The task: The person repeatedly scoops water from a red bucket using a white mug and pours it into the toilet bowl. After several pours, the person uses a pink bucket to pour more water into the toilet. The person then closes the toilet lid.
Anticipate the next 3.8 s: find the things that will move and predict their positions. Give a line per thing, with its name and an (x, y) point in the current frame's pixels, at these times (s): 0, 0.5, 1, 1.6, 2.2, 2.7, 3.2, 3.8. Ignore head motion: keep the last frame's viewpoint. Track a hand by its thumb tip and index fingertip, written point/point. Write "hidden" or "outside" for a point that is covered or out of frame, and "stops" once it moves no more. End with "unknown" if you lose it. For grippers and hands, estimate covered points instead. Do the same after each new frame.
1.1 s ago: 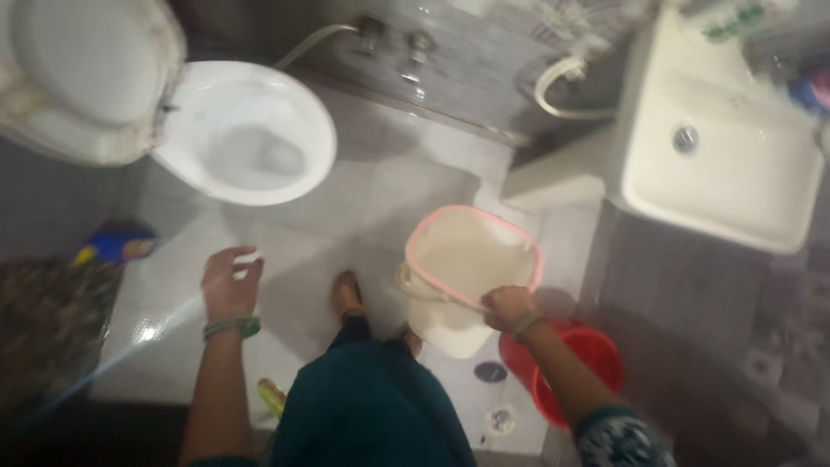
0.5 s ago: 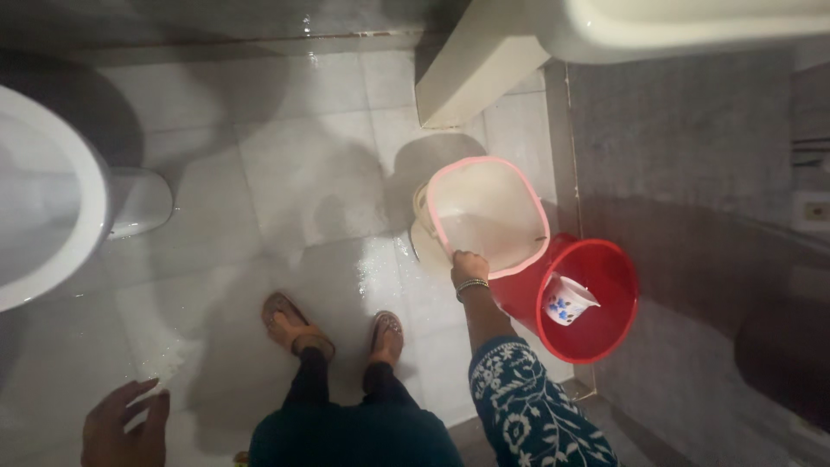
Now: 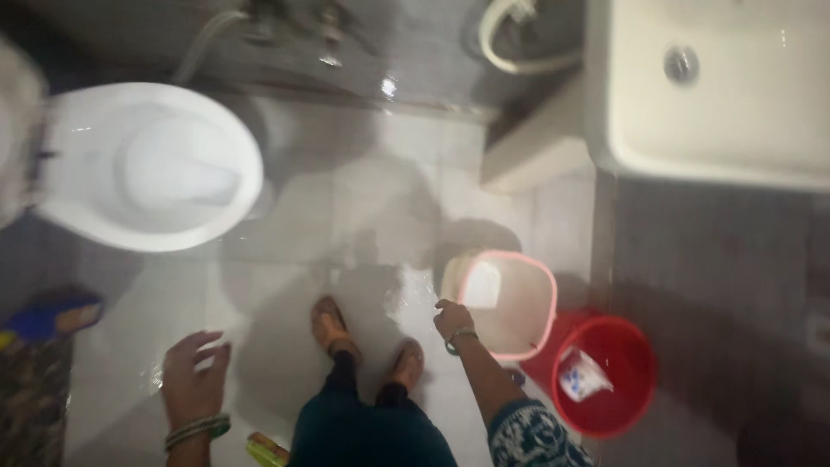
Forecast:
white toilet seat: (16, 132) (16, 132) (49, 153) (45, 145) (113, 135) (206, 188) (202, 184) (64, 171)
left hand: (226, 348)/(218, 339) (67, 433)/(51, 428) outside outside (25, 183)/(2, 188) (277, 231)/(233, 187) (287, 224)/(254, 190) (3, 301)/outside
right hand: (439, 315)/(438, 309) (271, 280)/(266, 257) outside outside outside (188, 4)/outside outside unknown

